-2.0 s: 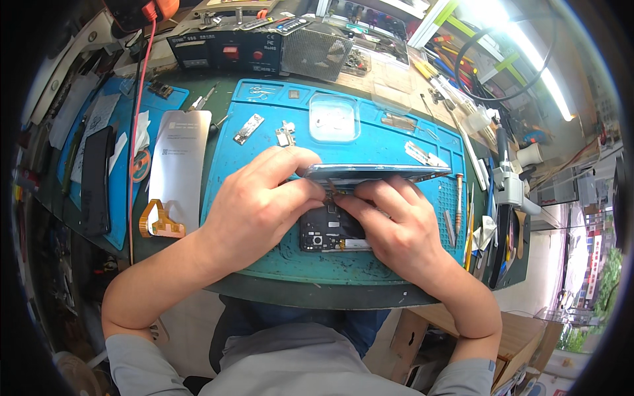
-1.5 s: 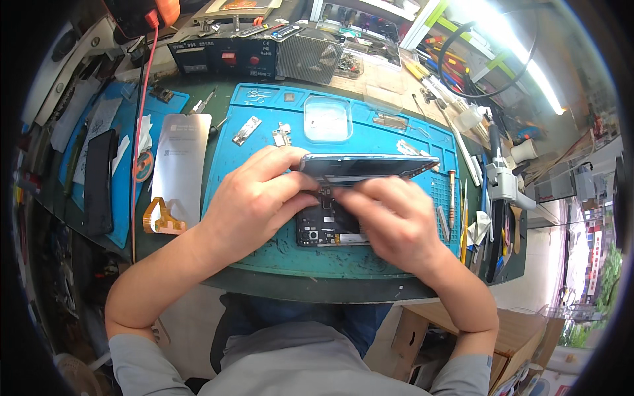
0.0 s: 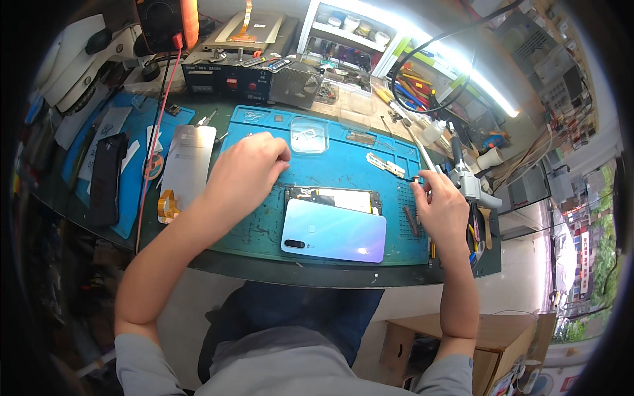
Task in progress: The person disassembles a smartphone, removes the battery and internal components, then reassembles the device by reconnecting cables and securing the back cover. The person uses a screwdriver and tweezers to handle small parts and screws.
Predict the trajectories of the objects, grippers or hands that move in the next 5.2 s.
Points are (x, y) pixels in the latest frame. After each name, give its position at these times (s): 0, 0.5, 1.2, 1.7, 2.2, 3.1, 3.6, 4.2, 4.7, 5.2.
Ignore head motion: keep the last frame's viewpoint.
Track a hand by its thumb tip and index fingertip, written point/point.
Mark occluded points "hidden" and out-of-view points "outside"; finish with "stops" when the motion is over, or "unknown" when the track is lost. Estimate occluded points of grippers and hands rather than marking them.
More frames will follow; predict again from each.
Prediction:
copper and silver precision screwdriver: (417, 182) (434, 177) (333, 126) (331, 125) (330, 125) hidden hidden hidden hidden hidden
small metal connector bracket: hidden hidden hidden hidden hidden hidden (313, 121) (324, 142) (307, 191) (306, 192)
left hand: (283, 166)/(281, 159) (282, 118)/(285, 112) (275, 135)/(279, 121) (277, 135)/(282, 124) (277, 136)/(281, 124) (275, 128)/(278, 115) (309, 119)/(316, 133) (322, 141)/(321, 151) (295, 175)/(290, 170) (293, 173)/(286, 169)
right hand: (414, 187)/(421, 177) (431, 177)/(444, 147) (339, 125)/(349, 113) (337, 124)/(347, 113) (336, 124)/(345, 113) (302, 140)/(305, 135) (315, 125)/(317, 121) (331, 148)/(333, 145) (324, 197)/(323, 190) (324, 197)/(322, 192)

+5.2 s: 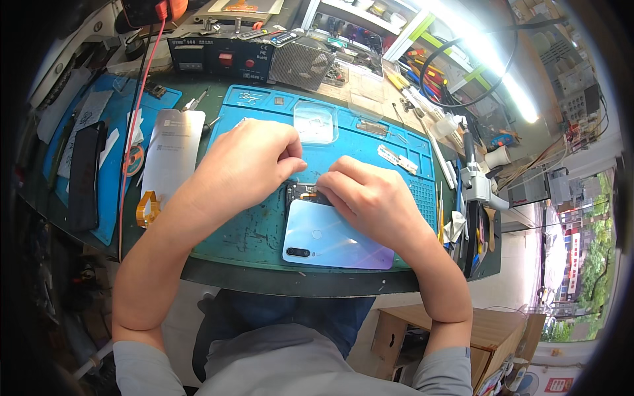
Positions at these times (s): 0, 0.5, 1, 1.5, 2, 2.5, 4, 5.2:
copper and silver precision screwdriver: hidden hidden (403, 173) (402, 147) (397, 151) (384, 159) (345, 162) (430, 198)
left hand: (296, 165)/(287, 160) (285, 145)/(278, 140) (292, 166)/(289, 160) (328, 151)/(328, 132) (332, 162)/(334, 142) (323, 174)/(329, 157) (303, 181)/(309, 167) (301, 138)/(297, 128)
right hand: (330, 194)/(328, 188) (334, 194)/(326, 190) (418, 131)/(412, 115) (404, 139)/(428, 108) (401, 145)/(423, 113) (374, 157)/(402, 116) (338, 164)/(336, 107) (407, 201)/(419, 172)

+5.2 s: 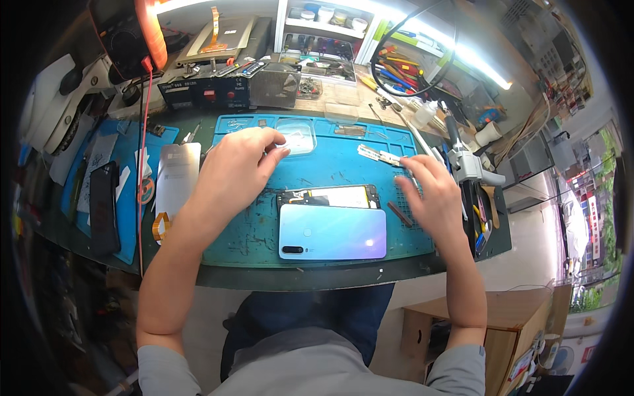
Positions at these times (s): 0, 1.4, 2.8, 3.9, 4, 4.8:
blue-purple phone back cover: (332, 233) (329, 208) (318, 205) (306, 198) (313, 202) (313, 202)
opened black smartphone body: (328, 198) (330, 213) (347, 210) (326, 237) stops
blue cleaning brush: hidden (440, 172) (440, 172) (436, 164) (448, 162) (487, 235)
left hand: (281, 152)/(277, 144) (281, 244)/(295, 200) (283, 250)/(308, 174) (276, 231)/(288, 166) (293, 240)/(304, 190) unknown
right hand: (393, 191)/(398, 162) (362, 232)/(350, 177) (334, 245)/(382, 153) (429, 180)/(438, 181) (445, 175)/(447, 172) (502, 212)/(496, 193)

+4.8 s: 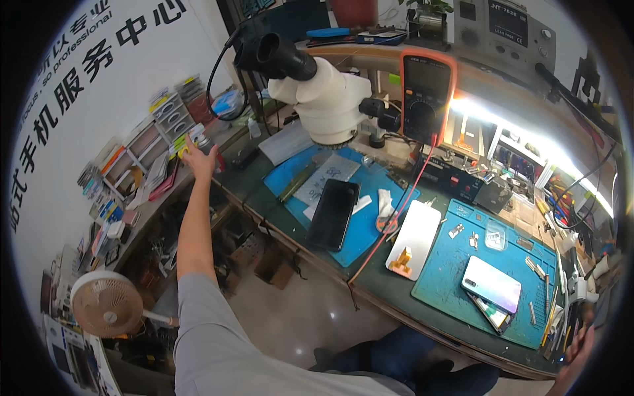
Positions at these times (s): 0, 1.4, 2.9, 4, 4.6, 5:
blue-purple phone back cover: (491, 284) (491, 284) (491, 284) (479, 283) (459, 275) (410, 298)
opened black smartphone body: (491, 310) (491, 310) (491, 310) (492, 302) (474, 289) (432, 308)
blue cleaning brush: (569, 354) (370, 357) (520, 344) (543, 281) (530, 302) (487, 316)
red and silver spray can with straw: (208, 151) (276, 333) hidden hidden (232, 168) (232, 168)
left hand: (217, 148)/(186, 137) (285, 340)/(289, 338) (430, 308)/(451, 258) (451, 294)/(492, 265) (435, 293)/(480, 251) (384, 331)/(427, 273)
right hand: (586, 334)/(588, 319) (381, 363)/(367, 350) (511, 372)/(520, 354) (521, 312)/(519, 291) (529, 324)/(544, 301) (496, 338)/(503, 316)

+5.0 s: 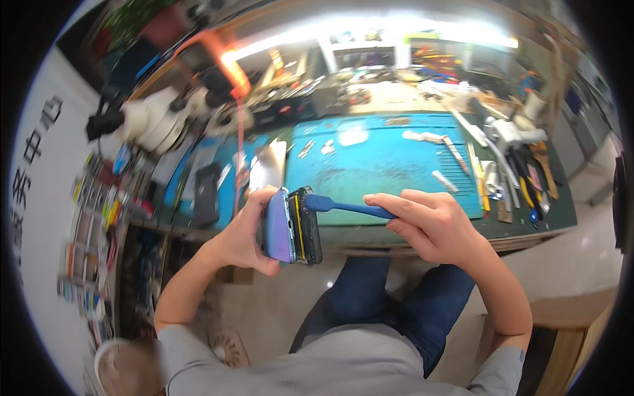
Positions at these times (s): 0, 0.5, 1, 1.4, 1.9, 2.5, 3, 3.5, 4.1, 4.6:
blue-purple phone back cover: (279, 227) (232, 313) (240, 339) (240, 341) (245, 346) (248, 350) (242, 342) (247, 341) (248, 342) (294, 261)
opened black smartphone body: (305, 226) (248, 304) (258, 336) (258, 339) (264, 346) (267, 350) (256, 343) (264, 341) (265, 342) (330, 260)
blue cleaning brush: (355, 208) (272, 315) (272, 316) (272, 324) (276, 304) (279, 326) (276, 340) (284, 329) (295, 314) (493, 189)
left hand: (282, 266)/(281, 197) (242, 339)/(229, 295) (245, 362)/(239, 322) (246, 366)/(239, 324) (249, 369)/(244, 328) (250, 368)/(246, 330) (249, 366)/(243, 324) (250, 365)/(245, 322) (252, 363)/(248, 323) (288, 289)/(285, 234)
right hand: (391, 226)/(369, 199) (302, 309)/(276, 299) (301, 325)/(280, 312) (303, 326)/(280, 313) (303, 320)/(283, 306) (307, 322)/(288, 307) (308, 329)/(286, 315) (313, 322)/(294, 310) (319, 322)/(300, 311) (495, 220)/(497, 197)

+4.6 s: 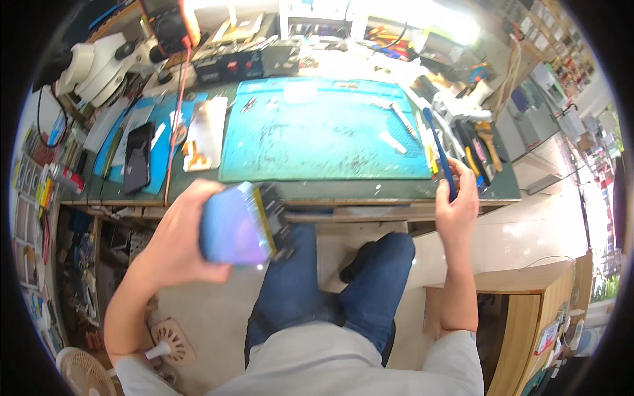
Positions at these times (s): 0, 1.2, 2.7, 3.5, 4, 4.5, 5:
blue-purple phone back cover: (233, 226) (323, 147) (322, 148) (322, 150) (324, 151) (325, 151) (321, 143)
opened black smartphone body: (272, 223) (329, 156) (324, 154) stops
left hand: (227, 261)/(222, 193) (319, 167)/(324, 106) (279, 158)/(282, 134) (283, 165)/(285, 138) (290, 184)/(287, 138) (290, 179)/(290, 138) (280, 165)/(290, 135)
right hand: (441, 184)/(443, 163) (347, 172)/(336, 111) (356, 180)/(348, 129) (355, 177)/(347, 132) (356, 181)/(348, 135) (354, 182)/(347, 136) (350, 168)/(341, 135)

